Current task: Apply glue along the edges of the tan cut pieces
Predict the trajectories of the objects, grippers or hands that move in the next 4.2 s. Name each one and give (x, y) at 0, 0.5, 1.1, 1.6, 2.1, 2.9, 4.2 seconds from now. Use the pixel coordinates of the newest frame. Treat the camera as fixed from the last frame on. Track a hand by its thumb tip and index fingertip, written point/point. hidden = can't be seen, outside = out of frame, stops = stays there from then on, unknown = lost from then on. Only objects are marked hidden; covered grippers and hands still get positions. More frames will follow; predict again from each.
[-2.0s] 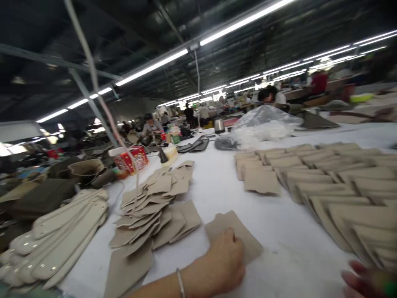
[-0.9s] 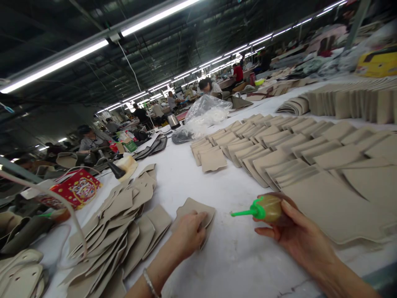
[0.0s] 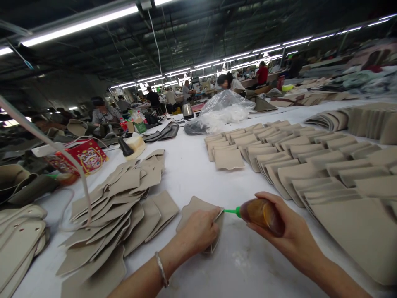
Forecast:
glue bottle with green nozzle: (259, 214) (261, 215) (263, 218) (262, 240) (264, 232) (265, 224) (264, 216)
right hand: (250, 220)/(257, 198) (253, 218)/(258, 199) (255, 224)/(260, 205) (257, 239)/(257, 217) (259, 238)/(260, 215) (260, 228)/(262, 207) (260, 218)/(263, 202)

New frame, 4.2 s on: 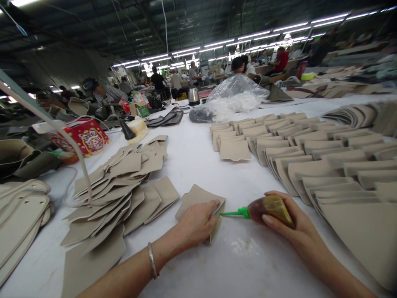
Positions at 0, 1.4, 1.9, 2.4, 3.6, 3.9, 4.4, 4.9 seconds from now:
glue bottle with green nozzle: (269, 211) hidden hidden hidden hidden (276, 221) (272, 217) (273, 216)
tan cut piece: (201, 211) (236, 150) stops
tan cut piece: hidden hidden (152, 154) (210, 224) (200, 213) stops
left hand: (213, 214)/(221, 204) (231, 153)/(231, 159) (160, 162)/(162, 159) (216, 252)/(218, 246) (213, 222)/(217, 221) (211, 219)/(221, 213) (213, 221)/(219, 216) (215, 224)/(221, 213)

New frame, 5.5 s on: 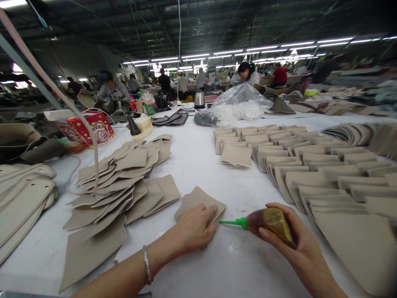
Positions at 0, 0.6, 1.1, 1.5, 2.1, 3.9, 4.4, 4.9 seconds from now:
glue bottle with green nozzle: (268, 225) (263, 240) (264, 244) (264, 243) (273, 221) hidden hidden (302, 228)
tan cut piece: (200, 210) (200, 213) (200, 213) (200, 213) (201, 212) (239, 157) stops
tan cut piece: hidden hidden hidden hidden hidden hidden (161, 147) (208, 216)
left hand: (213, 222)/(219, 212) (213, 224)/(217, 211) (214, 224)/(217, 211) (214, 223)/(218, 211) (213, 222)/(219, 211) (228, 163)/(232, 170) (177, 156)/(174, 156) (215, 251)/(218, 232)
right hand: (261, 227)/(267, 210) (258, 242)/(261, 221) (259, 243)/(262, 222) (260, 240)/(263, 219) (266, 222)/(274, 205) unknown

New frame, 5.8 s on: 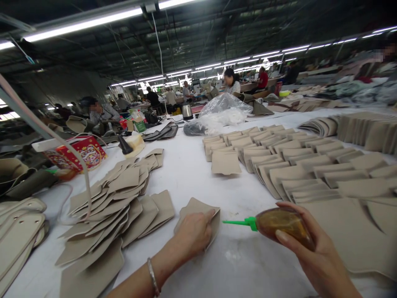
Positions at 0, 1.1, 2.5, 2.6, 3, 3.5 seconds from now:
glue bottle with green nozzle: hidden (259, 219) (258, 238) (256, 245) (260, 236) (262, 237)

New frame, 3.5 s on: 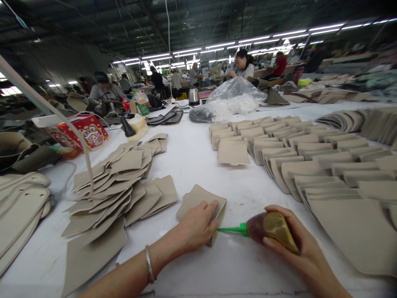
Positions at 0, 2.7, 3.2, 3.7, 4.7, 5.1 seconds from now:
glue bottle with green nozzle: (270, 230) hidden hidden (325, 222) (275, 219) (258, 212)
tan cut piece: (202, 211) (240, 174) stops
tan cut piece: (164, 192) (158, 196) (189, 228) (197, 223) (189, 221) (190, 218)
left hand: (215, 219)/(219, 204) (180, 187)/(175, 177) (201, 192)/(206, 185) (201, 246)/(206, 229) (200, 218)/(211, 214) (205, 214)/(213, 215)

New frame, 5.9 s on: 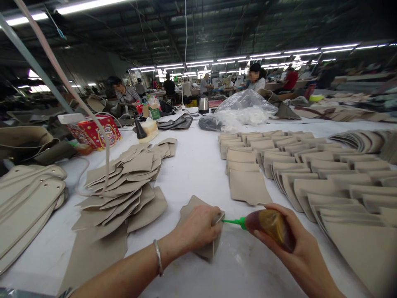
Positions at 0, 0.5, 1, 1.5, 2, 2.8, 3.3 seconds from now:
glue bottle with green nozzle: (268, 227) (266, 220) (267, 233) (267, 243) (264, 252) (267, 232) (285, 226)
left hand: (215, 227)/(224, 223) (214, 229)/(224, 228) (215, 227)/(225, 220) (215, 229)/(223, 214) stops
right hand: (257, 225)/(265, 207) (260, 221)/(267, 205) (261, 232)/(264, 214) (261, 246)/(263, 226) (261, 250)/(262, 227) (264, 229)/(267, 212) (293, 221)/(281, 211)

